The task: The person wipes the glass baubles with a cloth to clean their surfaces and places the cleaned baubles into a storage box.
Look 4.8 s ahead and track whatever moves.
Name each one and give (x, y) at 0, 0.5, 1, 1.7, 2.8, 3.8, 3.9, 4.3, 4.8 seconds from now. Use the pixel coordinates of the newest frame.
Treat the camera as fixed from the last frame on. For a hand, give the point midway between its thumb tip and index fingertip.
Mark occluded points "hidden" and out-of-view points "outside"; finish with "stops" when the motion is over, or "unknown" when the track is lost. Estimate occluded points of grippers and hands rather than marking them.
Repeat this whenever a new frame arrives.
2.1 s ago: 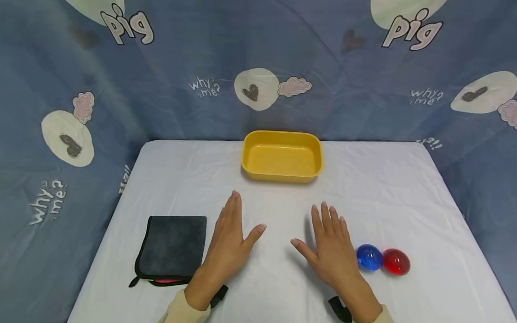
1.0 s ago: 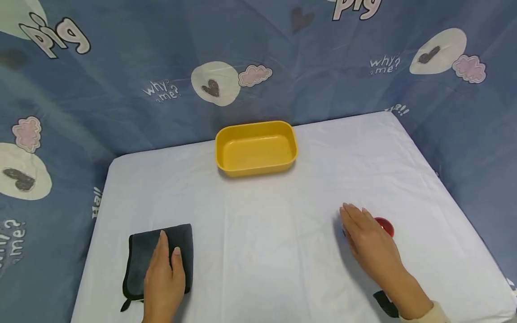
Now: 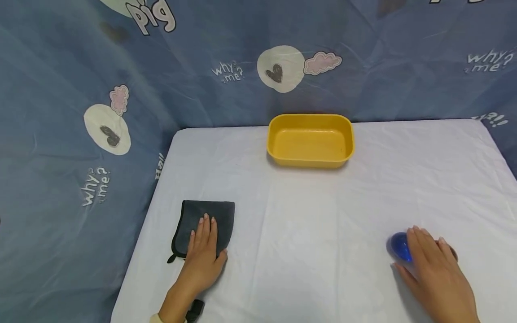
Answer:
dark grey cloth: (205, 228) (220, 224) (257, 230) (279, 225) (276, 219) (276, 223) (276, 221) (279, 224) (282, 225)
blue glass bauble: (401, 247) (401, 247) (368, 238) (307, 224) (280, 236) (288, 218) (289, 218) (298, 221) (283, 236)
left hand: (214, 233) (208, 219) (237, 219) (255, 208) (265, 207) (274, 214) (274, 213) (267, 212) (267, 211)
right hand: (388, 244) (384, 237) (356, 236) (297, 223) (272, 231) (283, 217) (285, 217) (288, 214) (279, 238)

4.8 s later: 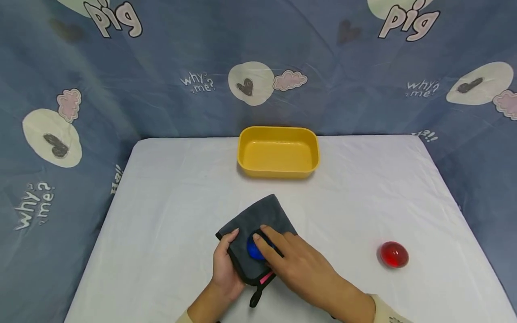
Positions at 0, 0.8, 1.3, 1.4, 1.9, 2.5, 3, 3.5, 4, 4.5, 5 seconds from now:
dark grey cloth: (255, 237) (253, 242) (246, 239) (244, 238) (244, 237) (245, 239) (246, 238) stops
blue glass bauble: (258, 248) (263, 244) (255, 241) (254, 240) (252, 239) (257, 239) stops
left hand: (240, 223) (248, 241) (238, 234) (236, 233) (237, 234) (241, 241) (238, 235) (241, 237) (246, 241) (242, 234) (244, 234)
right hand: (254, 250) (255, 242) (246, 239) (244, 246) (248, 241) stops

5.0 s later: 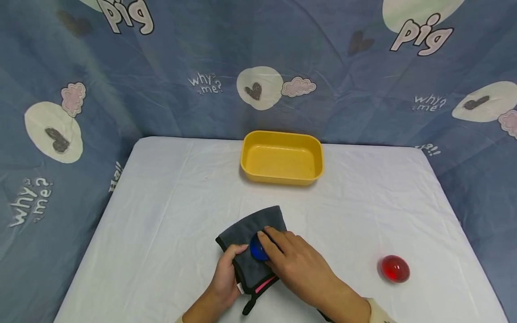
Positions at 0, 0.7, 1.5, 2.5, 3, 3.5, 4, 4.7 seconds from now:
blue glass bauble: (261, 248) (266, 247) (266, 244) (268, 243) (268, 242) stops
right hand: (255, 248) (259, 243) (254, 245) (260, 237) stops

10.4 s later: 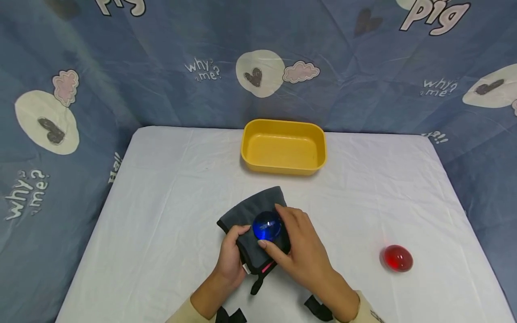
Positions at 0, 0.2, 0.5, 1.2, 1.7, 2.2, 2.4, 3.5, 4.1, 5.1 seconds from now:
blue glass bauble: (267, 227) (266, 228) (267, 229) (271, 232) (267, 227) (271, 229) (271, 230) (273, 228) (274, 232) (276, 231)
left hand: (248, 224) (250, 224) (251, 226) (255, 228) (250, 222) (254, 228) stops

